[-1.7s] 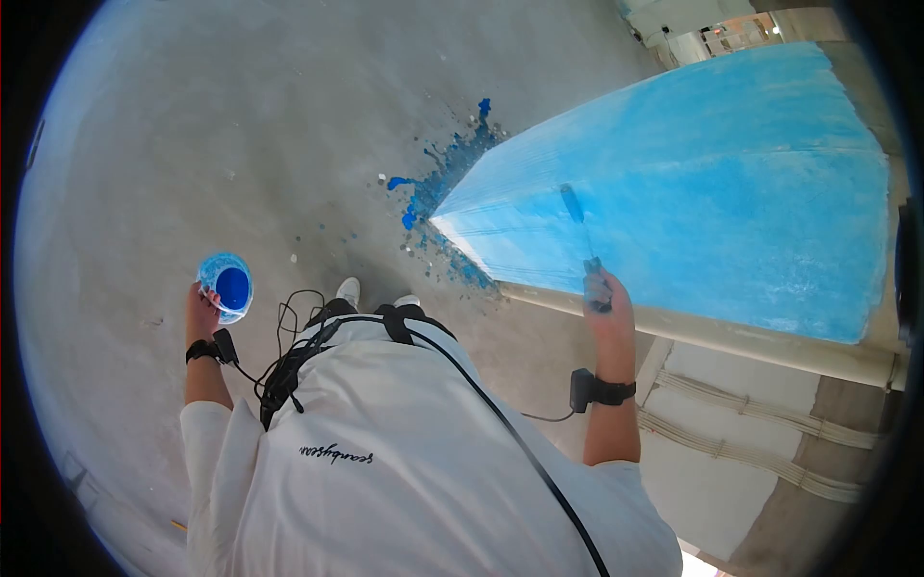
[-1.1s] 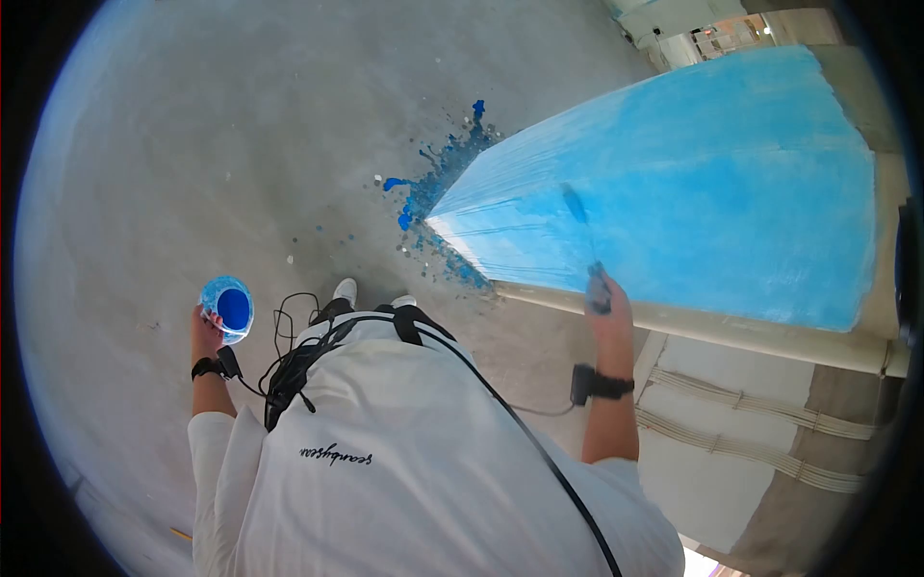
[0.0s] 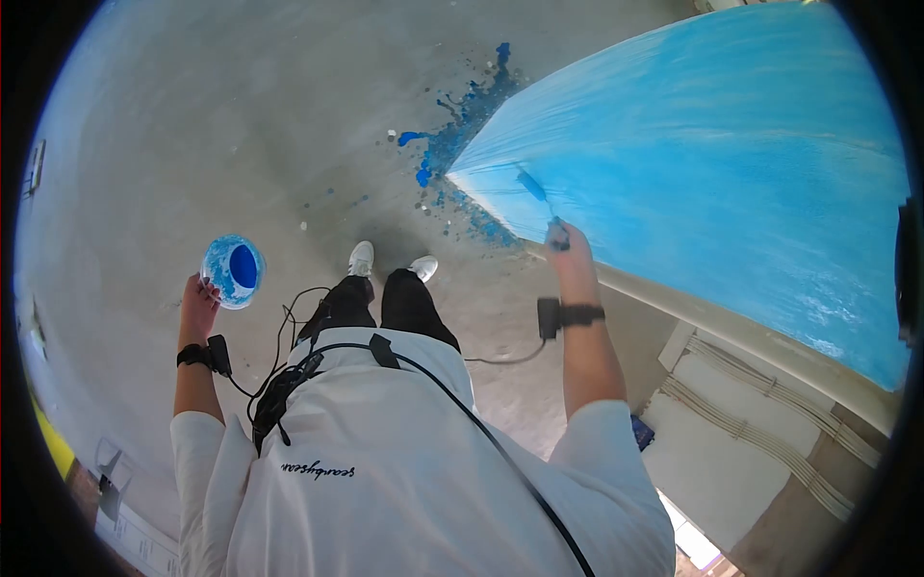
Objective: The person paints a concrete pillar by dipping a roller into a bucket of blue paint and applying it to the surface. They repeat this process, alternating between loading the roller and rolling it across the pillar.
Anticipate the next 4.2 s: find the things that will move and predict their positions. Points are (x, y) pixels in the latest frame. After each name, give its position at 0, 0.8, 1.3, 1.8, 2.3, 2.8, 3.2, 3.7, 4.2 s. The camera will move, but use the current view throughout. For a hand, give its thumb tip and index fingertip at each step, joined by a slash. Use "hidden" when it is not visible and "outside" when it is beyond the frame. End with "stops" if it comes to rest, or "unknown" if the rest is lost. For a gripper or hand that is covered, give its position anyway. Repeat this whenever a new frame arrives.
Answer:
small bucket of blue paint: (234, 271) (235, 271) (236, 272) (247, 274) (296, 255) (363, 265) (389, 258) (385, 241) (328, 251)
small blue paint roller: (547, 205) (550, 221) (630, 268) (601, 253) (603, 262) (666, 314) (617, 284) (636, 285) (582, 282)
left hand: (196, 274)/(206, 280) (197, 270)/(208, 277) (205, 268)/(216, 274) (213, 265)/(223, 273) (288, 261)/(281, 243) (362, 280)/(361, 242) (390, 279)/(387, 247) (371, 258)/(373, 236) (329, 252)/(332, 244)
right hand: (560, 221)/(559, 220) (560, 237)/(556, 235) (641, 312)/(636, 308) (611, 286)/(608, 284) (610, 290)/(606, 290) (660, 349)/(656, 352) (610, 301)/(611, 307) (626, 312)/(625, 315) (582, 318)/(576, 322)

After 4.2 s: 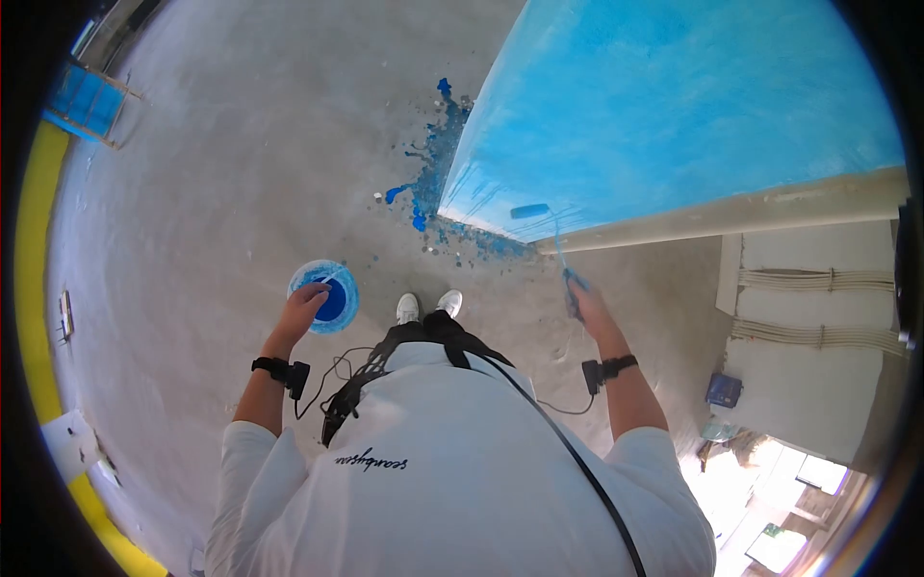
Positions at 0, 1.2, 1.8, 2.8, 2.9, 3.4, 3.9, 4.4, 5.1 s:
small bucket of blue paint: (325, 296) (526, 331) (546, 334) (479, 344) (468, 340) (474, 338) (479, 297) (432, 313) (421, 354)
small blue paint roller: (557, 245) (526, 322) (536, 326) (530, 360) (529, 358) (534, 359) (607, 317) (611, 244) (618, 247)
left hand: (325, 295)/(328, 290) (515, 311)/(522, 310) (542, 316)/(542, 311) (489, 309)/(489, 330) (480, 302)/(483, 321) (486, 307)/(489, 320) (461, 273)/(465, 274) (391, 320)/(397, 309) (376, 370)/(381, 357)
right hand: (572, 279)/(568, 285) (547, 344)/(547, 337) (549, 338)/(551, 335) (566, 384)/(552, 388) (564, 383)/(552, 387) (565, 386)/(554, 391) (623, 353)/(616, 359) (608, 254)/(612, 261) (624, 260)/(625, 265)

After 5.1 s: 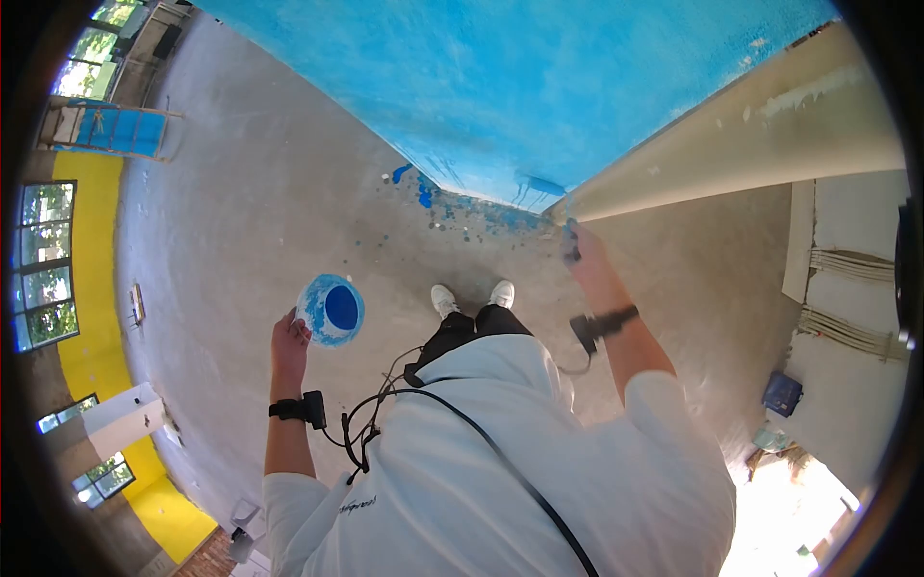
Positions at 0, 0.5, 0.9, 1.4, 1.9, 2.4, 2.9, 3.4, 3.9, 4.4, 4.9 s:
small bucket of blue paint: (331, 310) (363, 286) (409, 271) (487, 276) (487, 275) (507, 272) (497, 273) (501, 271) (476, 260) (463, 253) (499, 256)
small blue paint roller: (560, 206) (595, 214) (549, 235) (507, 197) (517, 195) (529, 199) (542, 201) (542, 201) (529, 206) (560, 273) (516, 292)
left hand: (287, 317)/(297, 309) (318, 292)/(331, 279) (376, 264)/(392, 261) (474, 267)/(478, 277) (451, 250)/(448, 265) (372, 268)/(366, 280) (375, 263)/(373, 282) (374, 263)/(371, 277) (466, 282)/(483, 285) (463, 260)/(470, 264) (481, 257)/(494, 259)
right hand: (570, 222)/(571, 227) (608, 235)/(610, 239) (557, 260)/(561, 267) (499, 254)/(498, 265) (501, 261)/(501, 270) (509, 266)/(510, 268) (515, 267)/(518, 269) (517, 264)/(518, 268) (499, 261)/(500, 266) (545, 339)/(549, 339) (519, 313)/(524, 317)

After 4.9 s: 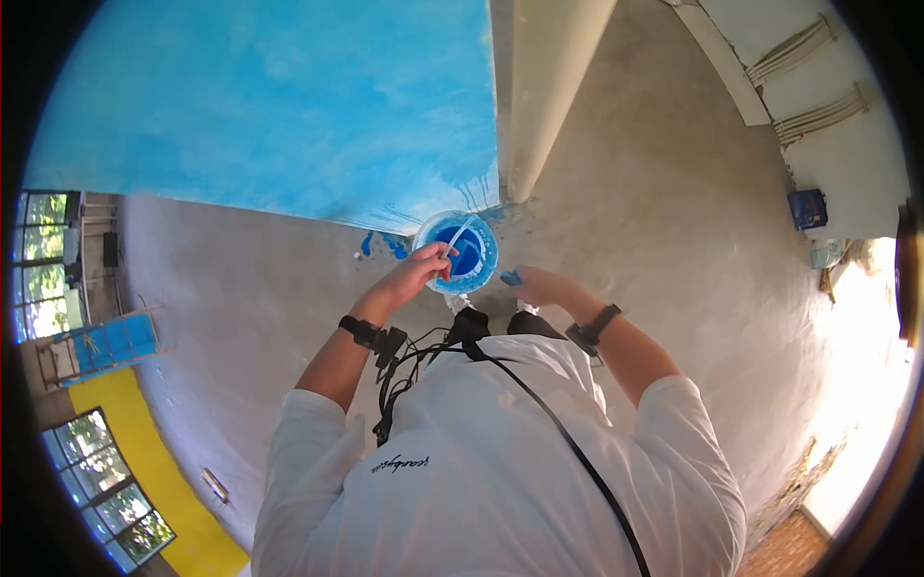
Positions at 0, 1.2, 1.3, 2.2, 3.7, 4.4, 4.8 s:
small bucket of blue paint: (458, 252) (515, 250) (510, 250) (420, 276) (378, 331) (382, 322) (390, 328)
small blue paint roller: (498, 274) (540, 271) (538, 271) (526, 194) (500, 149) (509, 152) (537, 118)
left hand: (444, 261)/(457, 257) (481, 246)/(489, 244) (477, 248)/(486, 245) (396, 275)/(408, 275) (360, 353)/(366, 356) (354, 345)/(362, 348) (359, 341)/(372, 342)
right hand: (512, 289)/(519, 290) (574, 293)/(565, 304) (573, 289)/(569, 301) (568, 216)/(570, 224) (509, 149)/(511, 149) (517, 154)/(519, 153) (558, 132)/(558, 133)

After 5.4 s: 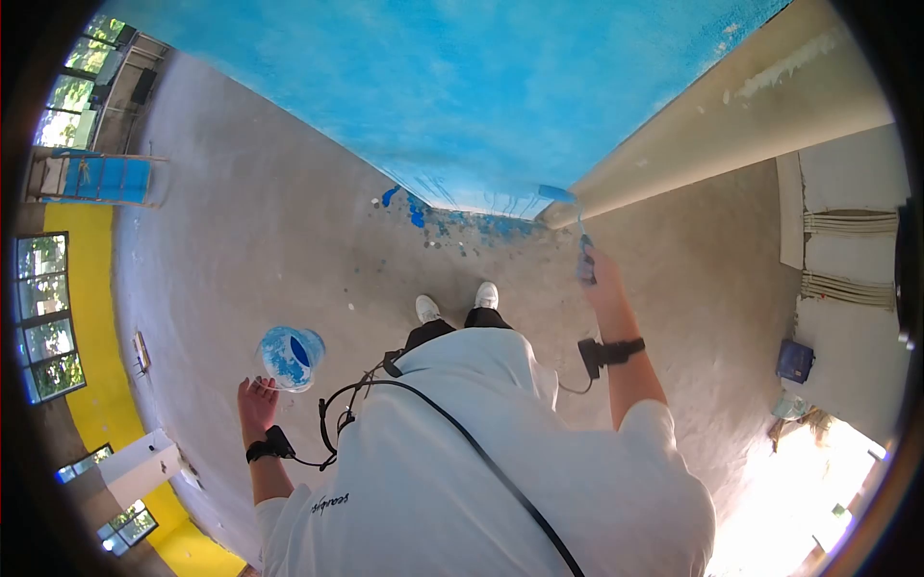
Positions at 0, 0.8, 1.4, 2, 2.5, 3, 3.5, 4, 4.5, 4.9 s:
small bucket of blue paint: (290, 358) (293, 375) (283, 363) (277, 306) (262, 306) (279, 303) (291, 302) (323, 315) (357, 311) (358, 309)
small blue paint roller: (577, 216) (570, 216) (541, 239) (364, 278) (332, 297) (340, 295) (345, 312) (373, 327) (412, 324) (423, 325)
left hand: (245, 378)/(258, 381) (245, 393)/(259, 395) (253, 368)/(261, 376) (266, 303)/(271, 309) (258, 297)/(265, 308) (294, 298)/(289, 310) (294, 288)/(293, 300) (311, 298)/(312, 311) (337, 295)/(341, 305) (331, 291)/(337, 300)
right hand: (581, 245)/(585, 248) (576, 246)/(579, 248) (544, 271)/(544, 276) (397, 323)/(405, 311) (341, 313)/(360, 312) (345, 307)/(356, 311) (366, 327)/(367, 333) (403, 347)/(401, 351) (443, 342)/(438, 351) (460, 354)/(456, 358)

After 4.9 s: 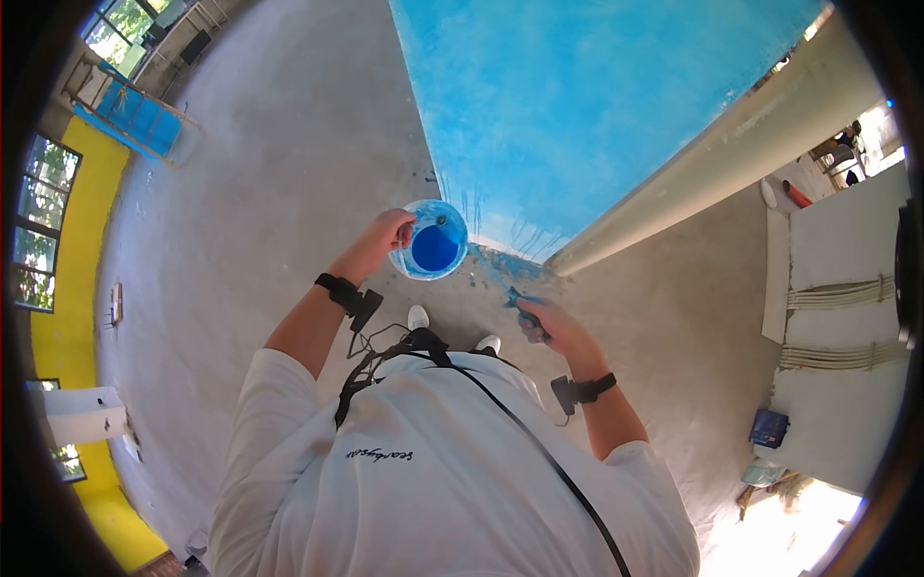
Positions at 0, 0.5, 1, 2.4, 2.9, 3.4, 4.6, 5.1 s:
small bucket of blue paint: (429, 241) (333, 249) (320, 318) (338, 289) (340, 282) (352, 271) (379, 278) (370, 288)
small blue paint roller: (488, 270) (488, 200) (473, 201) (478, 201) (502, 184) (496, 210) (531, 224) (520, 223)
left hand: (411, 215)/(411, 228) (317, 244)/(322, 252) (313, 313)/(315, 319) (328, 295)/(331, 300) (330, 284)/(333, 289) (334, 278)/(338, 282) (365, 287)/(367, 290) (357, 293)/(359, 296)
right hand: (519, 302)/(511, 310) (501, 234)/(505, 239) (479, 205)/(476, 208) (487, 209)/(485, 210) (521, 201)/(514, 200) (504, 224)/(503, 226) (540, 245)/(534, 246) (531, 241)/(525, 241)

